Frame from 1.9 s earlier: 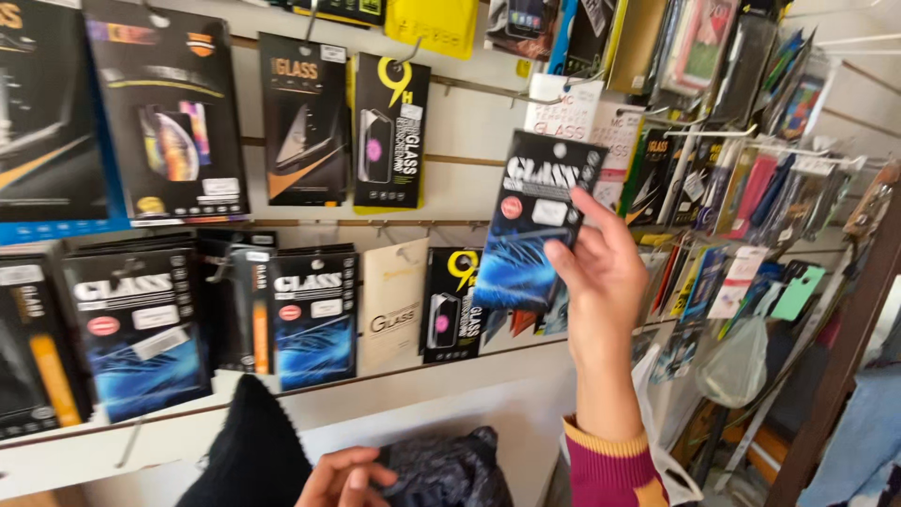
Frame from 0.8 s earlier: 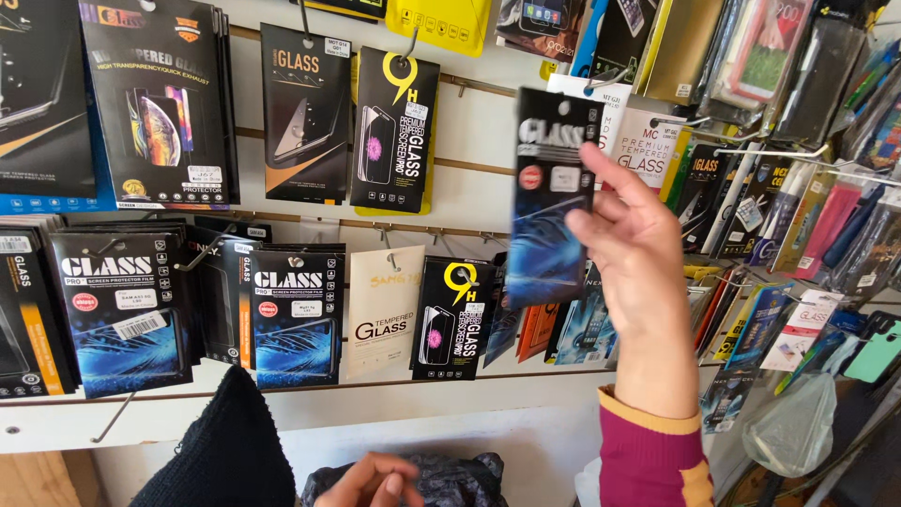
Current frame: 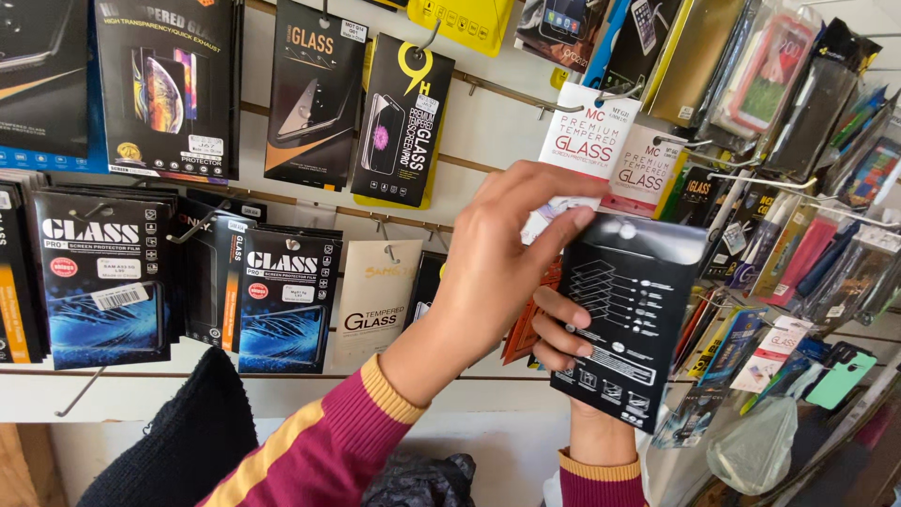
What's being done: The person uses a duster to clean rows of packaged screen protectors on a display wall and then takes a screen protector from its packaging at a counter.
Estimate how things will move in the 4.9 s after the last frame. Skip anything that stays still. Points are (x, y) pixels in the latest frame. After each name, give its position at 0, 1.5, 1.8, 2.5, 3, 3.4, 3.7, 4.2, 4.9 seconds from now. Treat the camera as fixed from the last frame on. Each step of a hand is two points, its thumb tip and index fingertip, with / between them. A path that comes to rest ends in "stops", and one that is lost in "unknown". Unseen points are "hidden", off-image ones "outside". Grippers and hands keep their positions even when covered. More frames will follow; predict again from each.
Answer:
black and blue GLASS screen protector pack: (626, 318) (494, 165) (479, 155) (466, 149) stops
black and blue GLASS screen protector pack: (286, 303) (286, 303) (286, 303) (279, 291) (265, 302) (313, 286) (466, 259) (547, 193) (503, 163)
left hand: (576, 210)/(598, 186) (273, 292)/(293, 276) (228, 350)/(232, 337) (316, 334)/(222, 287) (302, 356)/(201, 290) (346, 344)/(244, 272) (461, 321)/(378, 247) (441, 339)/(394, 276) (385, 357)/(355, 307)
right hand: (600, 279)/(592, 238) (515, 184)/(526, 120) (500, 179)/(512, 116) (479, 215)/(503, 151) (460, 238)/(475, 182) (418, 283)/(424, 262) (509, 250)/(534, 230) (587, 187)/(617, 146) (543, 156)/(550, 117)

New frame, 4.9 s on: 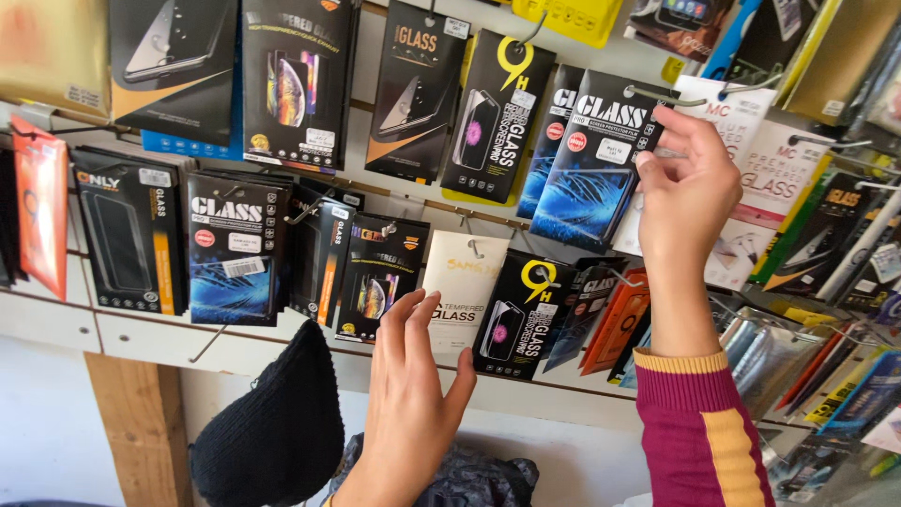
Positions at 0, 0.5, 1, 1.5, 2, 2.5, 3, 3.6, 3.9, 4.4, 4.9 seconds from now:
black and blue GLASS screen protector pack: (600, 162) (579, 146) (547, 231) hidden hidden hidden hidden hidden hidden hidden hidden
left hand: (462, 350)/(437, 298) (403, 375)/(382, 329) (358, 450)/(362, 437) outside outside outside outside unknown
right hand: (646, 155)/(659, 112) (622, 164)/(628, 124) (580, 350)/(592, 327) outside outside outside outside outside unknown

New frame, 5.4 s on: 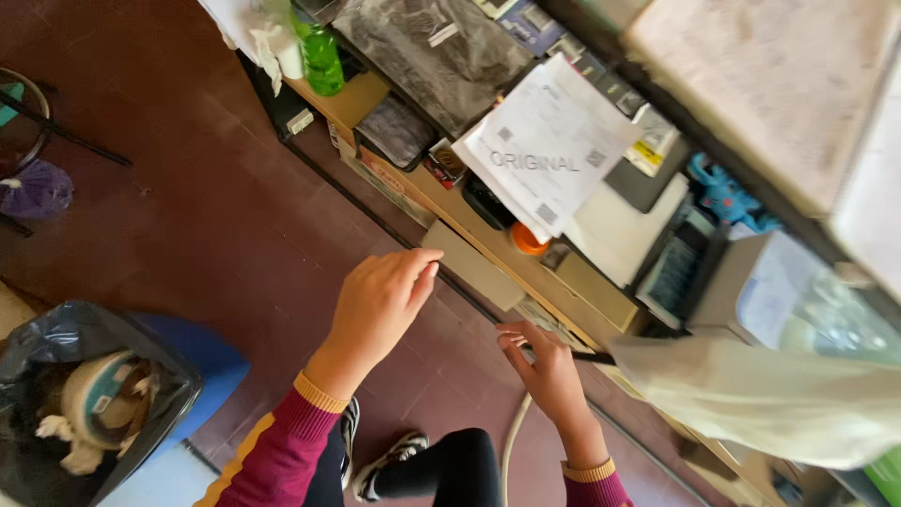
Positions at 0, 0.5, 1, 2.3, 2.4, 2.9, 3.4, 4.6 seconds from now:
left hand: (431, 267)/(437, 259) (412, 284)/(413, 282) (429, 311)/(428, 310) (487, 327)/(487, 329) (484, 326)/(484, 328) (475, 321)/(475, 322) (498, 319)/(496, 321) (515, 307)/(511, 303)
right hand: (502, 342)/(499, 333) (440, 327)/(437, 314) (451, 338)/(449, 328) (521, 321)/(528, 310) (524, 313)/(531, 302) (530, 311)/(535, 302) (522, 320)/(522, 316) (525, 325)/(524, 318)

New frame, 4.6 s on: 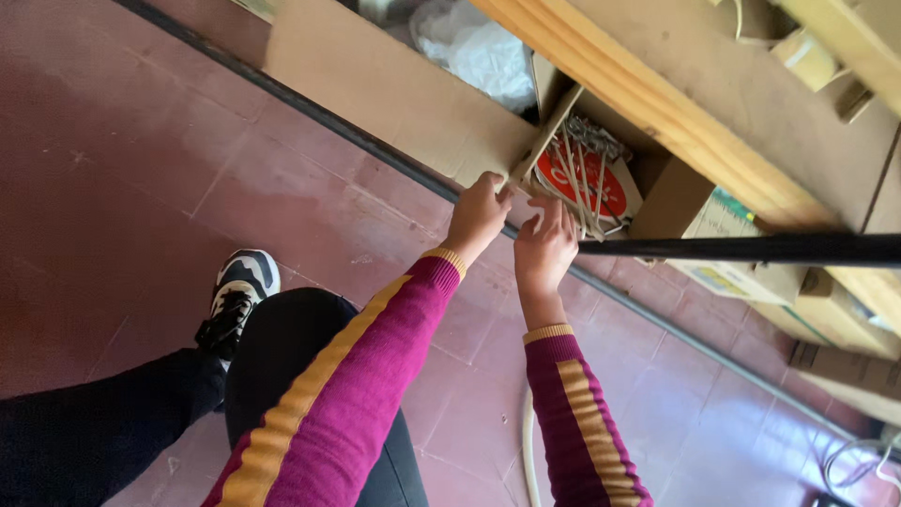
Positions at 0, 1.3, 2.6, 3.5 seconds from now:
bunch of metal display hooks: (584, 172) (591, 144) (596, 166) (609, 172)
left hand: (509, 186)/(499, 179) (534, 187)/(525, 177) stops
right hand: (536, 221)/(532, 204) (539, 183)/(555, 177) (568, 182)/(556, 174) (580, 171)/(565, 150)

